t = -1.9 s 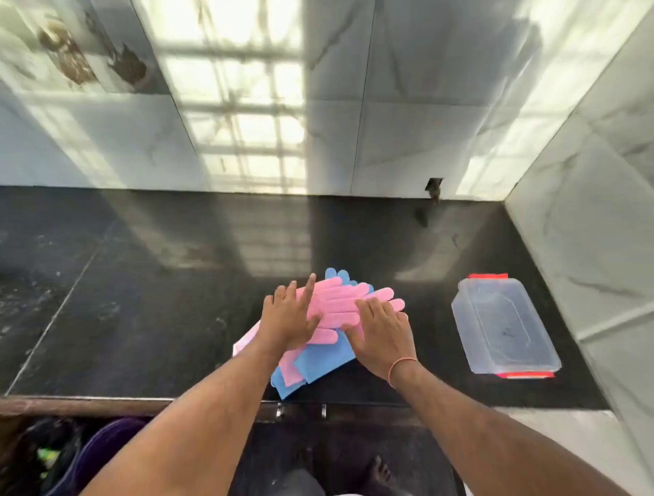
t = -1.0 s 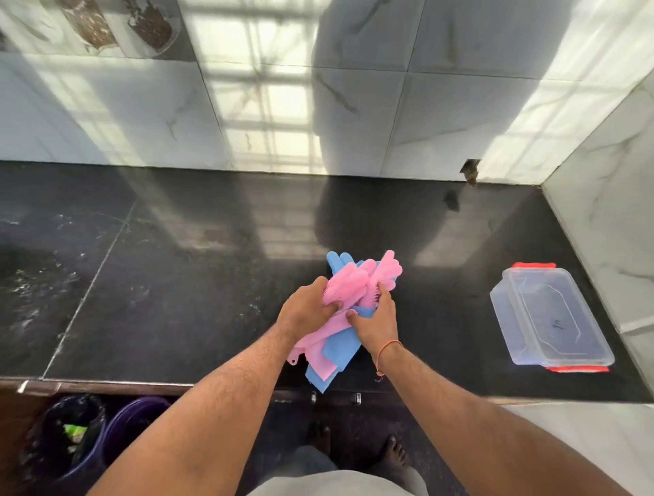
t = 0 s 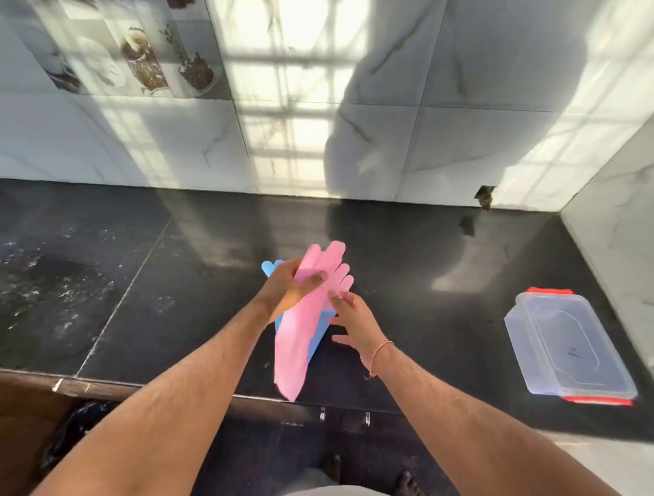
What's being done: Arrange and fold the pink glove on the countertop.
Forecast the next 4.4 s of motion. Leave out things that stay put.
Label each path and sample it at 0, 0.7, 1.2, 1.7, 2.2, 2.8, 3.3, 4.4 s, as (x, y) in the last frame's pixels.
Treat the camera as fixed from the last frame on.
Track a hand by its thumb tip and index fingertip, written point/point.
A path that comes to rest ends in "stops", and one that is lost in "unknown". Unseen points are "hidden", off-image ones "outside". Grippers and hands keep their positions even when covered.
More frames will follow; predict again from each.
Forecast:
pink rubber glove: (302, 317) (434, 323) (408, 332) (417, 339) stops
pink rubber glove: (311, 285) (306, 296) (306, 296) (306, 296) (306, 296) (294, 313) (367, 282) (467, 347)
left hand: (326, 274)/(322, 280) (411, 276)/(414, 271) (376, 294)/(376, 289) (374, 277)/(364, 264) (288, 295)/(278, 285) (310, 286)/(312, 287) (358, 246)/(376, 247) (448, 302)/(428, 282)
right hand: (330, 290)/(332, 296) (427, 356)/(426, 347) (411, 374)/(412, 368) (412, 373)/(440, 370) (344, 337)/(351, 342) (314, 314)/(322, 315) (355, 297)/(351, 296) (474, 394)/(479, 391)

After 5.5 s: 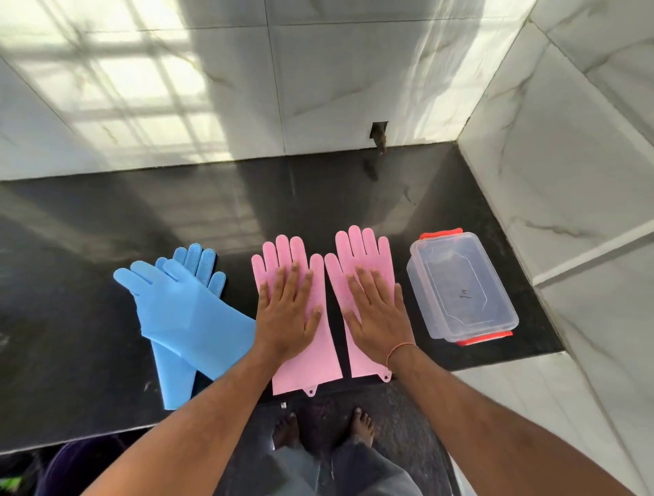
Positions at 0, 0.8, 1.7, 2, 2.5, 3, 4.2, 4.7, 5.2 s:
pink rubber glove: (363, 302) (363, 302) (368, 313) (347, 282) (297, 306) (295, 308) (290, 315) (293, 318) (295, 321)
left hand: (315, 305)/(305, 269) (322, 298)/(310, 261) (384, 260)/(378, 267) (325, 244)/(332, 253) (262, 268)/(286, 264) (260, 267)/(269, 267) (265, 372)/(257, 370) (274, 374)/(267, 387) (283, 387)/(272, 390)
right hand: (347, 306)/(352, 274) (348, 305)/(360, 274) (385, 350)/(391, 339) (352, 345)/(354, 324) (304, 373)/(294, 344) (284, 377)/(276, 352) (324, 365)/(331, 370) (331, 370)/(335, 374) (334, 373)/(332, 355)

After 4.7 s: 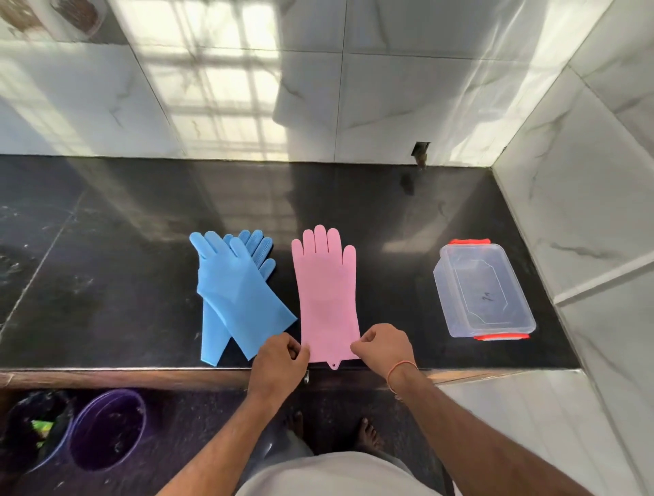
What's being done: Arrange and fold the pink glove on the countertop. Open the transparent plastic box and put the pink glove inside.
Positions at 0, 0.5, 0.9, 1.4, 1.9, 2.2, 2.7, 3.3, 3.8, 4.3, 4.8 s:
pink rubber glove: (327, 299) (329, 302) (334, 322) (336, 317) (326, 257) stops
clear plastic box with red latches: (481, 291) (481, 291) (481, 291) (481, 291) (481, 291) (481, 291) (481, 291) (481, 291) (481, 291) (458, 292) (424, 299)
clear plastic lid: (487, 288) (487, 288) (487, 288) (487, 288) (487, 288) (487, 288) (487, 288) (487, 288) (487, 288) (463, 287) (426, 293)
left hand: (307, 342)/(299, 352) (314, 353)/(304, 354) (309, 398)/(320, 365) (315, 378)/(321, 369) (303, 278)/(302, 284) (304, 268)/(296, 274) (322, 289)/(325, 261) (349, 278)/(352, 253) (451, 255)/(444, 238) (423, 272)/(415, 279) (388, 279)/(394, 303)
right hand: (357, 346)/(361, 350) (359, 350)/(359, 333) (371, 385)/(353, 370) (365, 365)/(358, 359) (351, 269)/(351, 271) (346, 254)/(350, 263) (332, 297)/(332, 270) (361, 302)/(379, 274) (464, 341)/(496, 345) (504, 323)/(498, 319) (483, 291)/(467, 304)

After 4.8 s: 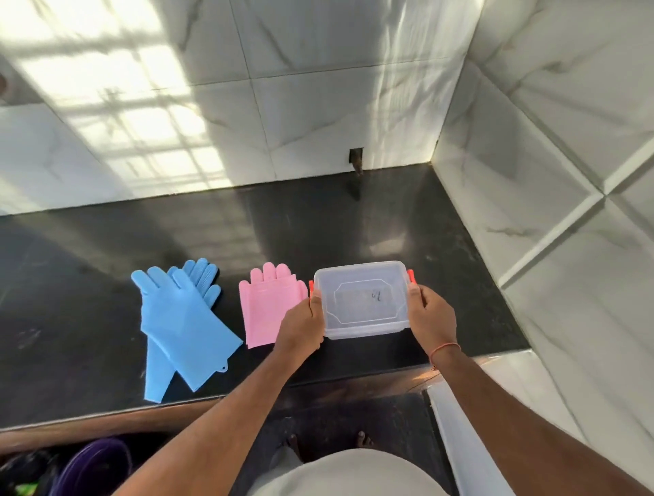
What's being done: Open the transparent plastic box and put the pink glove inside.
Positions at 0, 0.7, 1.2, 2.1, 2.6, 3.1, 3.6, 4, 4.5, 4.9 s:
clear plastic box with red latches: (362, 302) (363, 302) (362, 306) (363, 310) (370, 312) stops
clear plastic lid: (362, 296) (365, 296) (363, 298) (363, 299) (386, 261) (423, 247) (444, 267) (454, 272) (453, 291) (455, 294)
left hand: (318, 288)/(332, 311) (294, 287)/(295, 291) (347, 339)/(303, 262) (343, 335)/(324, 267) (302, 295)/(310, 254) (397, 259)/(399, 269) (399, 264)/(402, 278) (411, 265)/(413, 275) (416, 283)/(409, 283) (416, 269)/(408, 277)
right hand: (415, 285)/(405, 300) (416, 278)/(425, 271) (371, 341)/(340, 273) (362, 333)/(346, 273) (374, 273)/(372, 241) (428, 229)/(402, 243) (485, 264)/(455, 272) (470, 304)/(460, 319) (475, 314)/(471, 338) (480, 322)/(478, 354)

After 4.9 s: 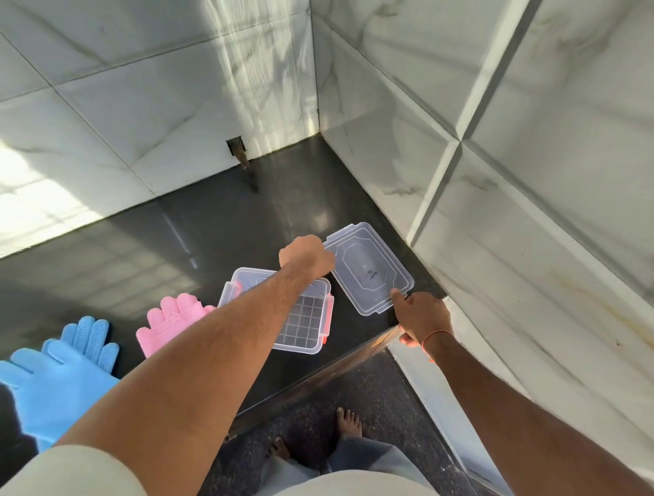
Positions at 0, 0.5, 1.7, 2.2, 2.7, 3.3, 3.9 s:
pink rubber glove: (172, 327) (172, 327) (172, 327) (172, 327) (158, 362) (161, 333) (268, 290)
pink rubber glove: (172, 307) (172, 307) (172, 307) (172, 307) (167, 315) (128, 314) (226, 279)
clear plastic box with red latches: (296, 315) (281, 308) (278, 300) stops
left hand: (325, 254)/(320, 264) (215, 297)/(215, 286) (172, 336)/(168, 319) (190, 326)/(163, 291) (181, 330)/(170, 325) (154, 321)/(165, 308) (251, 290)/(230, 270)
right hand: (397, 287)/(402, 320) (309, 320)/(325, 310) (296, 339)/(294, 364) (206, 362)/(214, 366) (182, 368)/(199, 352) (203, 312)/(211, 296) (293, 276)/(305, 254)

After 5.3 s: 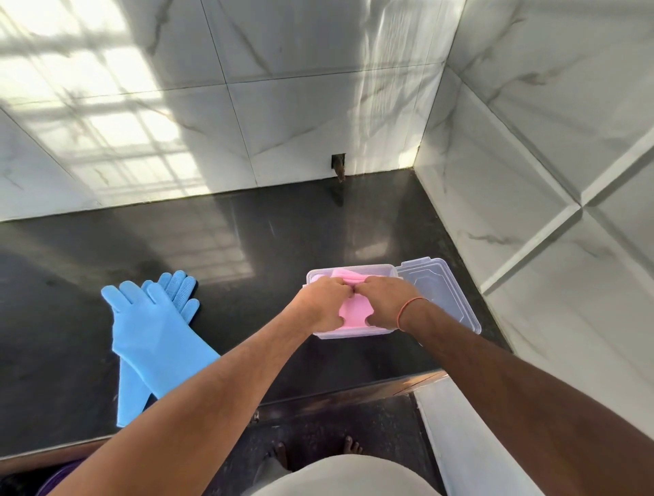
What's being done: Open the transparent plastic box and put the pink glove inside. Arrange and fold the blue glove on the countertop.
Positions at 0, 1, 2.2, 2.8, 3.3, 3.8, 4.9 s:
pink rubber glove: (356, 307) (357, 314) (378, 309) (370, 311) stops
blue rubber glove: (158, 343) (158, 343) (158, 343) (158, 343) (158, 343) (158, 343) (200, 319)
clear plastic box with red latches: (356, 305) (356, 305) (381, 300) stops
left hand: (339, 315)/(348, 297) (344, 306)/(352, 306) (350, 279)/(357, 286) (338, 297)/(331, 261) (224, 325)/(220, 290) (155, 361)/(157, 333) (177, 312)/(202, 292)
right hand: (365, 319)/(354, 290) (360, 297)/(356, 293) (415, 314)/(421, 305) (373, 305)/(380, 271) (239, 327)/(242, 292) (180, 360)/(202, 335) (208, 289)/(227, 299)

